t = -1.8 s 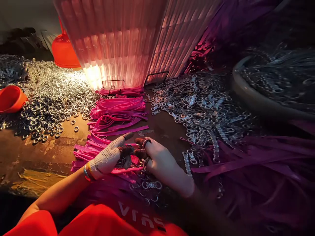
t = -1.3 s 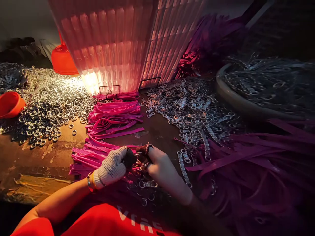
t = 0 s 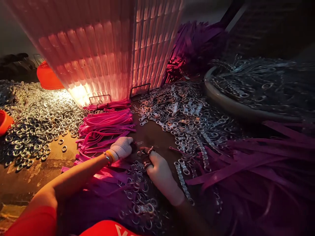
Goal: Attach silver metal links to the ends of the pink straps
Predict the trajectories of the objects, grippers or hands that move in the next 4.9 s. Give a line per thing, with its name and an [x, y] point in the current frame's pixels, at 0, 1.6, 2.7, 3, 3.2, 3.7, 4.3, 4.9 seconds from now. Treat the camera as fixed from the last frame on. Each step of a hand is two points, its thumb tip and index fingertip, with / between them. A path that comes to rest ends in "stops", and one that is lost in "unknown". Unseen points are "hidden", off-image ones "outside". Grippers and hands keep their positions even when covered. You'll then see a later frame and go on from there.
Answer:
pink strap: [106, 146] [104, 163] hidden hidden hidden hidden hidden hidden
silver metal link: [142, 155] [133, 167] hidden hidden hidden hidden hidden hidden
silver metal link: hidden hidden hidden hidden hidden hidden [133, 130] [123, 156]
left hand: [131, 149]/[134, 149] [82, 158]/[83, 152] [120, 149]/[121, 154] [117, 150]/[120, 150] [117, 149]/[121, 150] [120, 148]/[120, 155] [121, 150]/[123, 156] [123, 160]/[118, 163]
right hand: [147, 160]/[138, 152] [141, 167]/[144, 164] [138, 113]/[140, 111] [163, 130]/[162, 127] [167, 130]/[168, 130] [130, 111]/[131, 109] [137, 133]/[130, 128] [133, 168]/[124, 157]

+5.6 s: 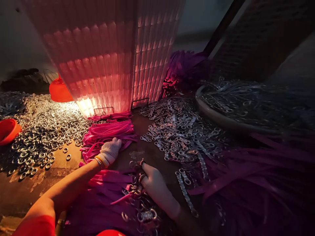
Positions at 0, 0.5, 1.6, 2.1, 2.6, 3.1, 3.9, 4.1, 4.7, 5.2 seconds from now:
handful of silver rings: hidden hidden hidden [105, 176] [112, 181] hidden hidden hidden hidden hidden
pink strap: [123, 142] [119, 175] [121, 192] [116, 189] hidden hidden hidden hidden hidden hidden
pink strap: hidden hidden hidden hidden hidden [112, 158] [113, 144] [113, 146] [113, 155] [112, 162]
silver metal link: [136, 166] [127, 171] [126, 182] hidden hidden hidden hidden hidden hidden hidden
silver metal link: hidden hidden [147, 141] [143, 142] [141, 147] [124, 183] [136, 171] [140, 167] [130, 179] [126, 190]
left hand: [117, 144]/[120, 142] [118, 171]/[121, 169] [122, 183]/[123, 190] [109, 158]/[114, 164] [119, 168]/[123, 168] [129, 177]/[126, 187] [139, 144]/[139, 142] unknown
right hand: [141, 172]/[133, 169] [137, 183]/[125, 175] [132, 190]/[132, 186] [145, 144]/[147, 143] [144, 147]/[142, 144] [141, 182]/[134, 182] [145, 172]/[138, 166] [147, 173]/[139, 169] [140, 186]/[135, 184] [135, 191]/[133, 187]

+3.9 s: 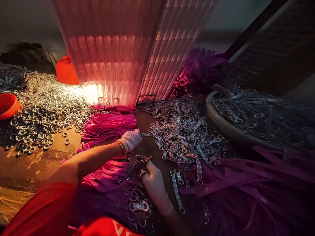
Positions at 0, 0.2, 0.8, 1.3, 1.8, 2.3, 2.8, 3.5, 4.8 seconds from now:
pink strap: [113, 134] [113, 137] [113, 145] [111, 152] [109, 188] [106, 186] hidden hidden hidden
silver metal link: [135, 163] [141, 160] [130, 170] [124, 179] [139, 162] hidden hidden hidden hidden
silver metal link: [147, 134] [147, 134] [147, 134] [147, 134] [147, 134] [145, 136] [123, 165] [124, 171] [129, 168]
right hand: [142, 165]/[136, 158] [144, 166]/[137, 161] [136, 177]/[131, 174] [131, 181]/[128, 177] [141, 159]/[142, 158] [146, 140]/[144, 138] [125, 175]/[115, 155] [127, 169]/[122, 160] [130, 159]/[129, 154]

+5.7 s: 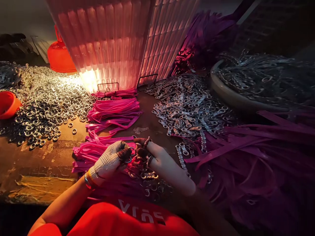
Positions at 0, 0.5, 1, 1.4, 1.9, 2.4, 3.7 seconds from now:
pink strap: [121, 129] [121, 129] [114, 128] [109, 127] [117, 130] [115, 131] [118, 164]
silver metal link: [137, 151] [132, 146] [143, 138] [137, 138] [136, 145] [131, 148] hidden
left hand: [133, 148]/[126, 155] [127, 139]/[126, 143] unknown
right hand: [141, 151]/[130, 142] [134, 150]/[131, 153] [143, 146]/[138, 146] [144, 149]/[136, 145] [142, 151]/[138, 150] [140, 155]/[138, 154] [157, 131]/[155, 130]

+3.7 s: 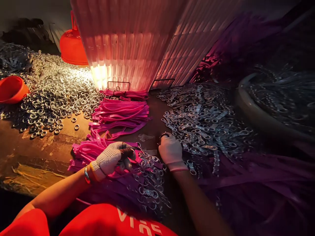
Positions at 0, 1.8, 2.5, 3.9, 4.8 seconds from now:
pink strap: hidden [123, 118] [119, 130] [124, 141] hidden
silver metal link: [160, 140] [161, 144] [152, 153] [148, 153] hidden
left hand: [136, 149]/[133, 153] [159, 118]/[155, 115] [154, 147]/[145, 148] [108, 143]/[109, 141] [136, 153]/[134, 157]
right hand: [165, 141]/[163, 139] [162, 150]/[156, 146] [162, 162]/[152, 155] [157, 157]/[156, 157] [142, 155]/[136, 153]

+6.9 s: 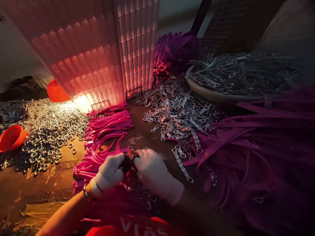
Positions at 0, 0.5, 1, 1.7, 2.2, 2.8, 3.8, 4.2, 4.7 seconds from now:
pink strap: [119, 143] [114, 149] [118, 163] [118, 181] hidden hidden hidden hidden hidden
pink strap: hidden hidden hidden hidden [110, 137] [110, 137] [103, 143] [104, 151] [103, 151]
silver metal link: [131, 156] [128, 166] [138, 166] hidden hidden hidden hidden hidden hidden
silver metal link: [155, 129] [155, 129] [155, 129] [149, 133] [124, 168] [134, 156] [127, 152] [126, 162] [123, 166]
left hand: [130, 163]/[127, 167] [124, 169]/[125, 175] unknown
right hand: [139, 163]/[138, 166] [138, 171]/[135, 168] [141, 167]/[141, 165] [152, 137]/[147, 135] [136, 173]/[129, 173] [140, 163]/[137, 165] [136, 160]/[131, 160] [136, 166]/[132, 168] [132, 169]/[130, 167]

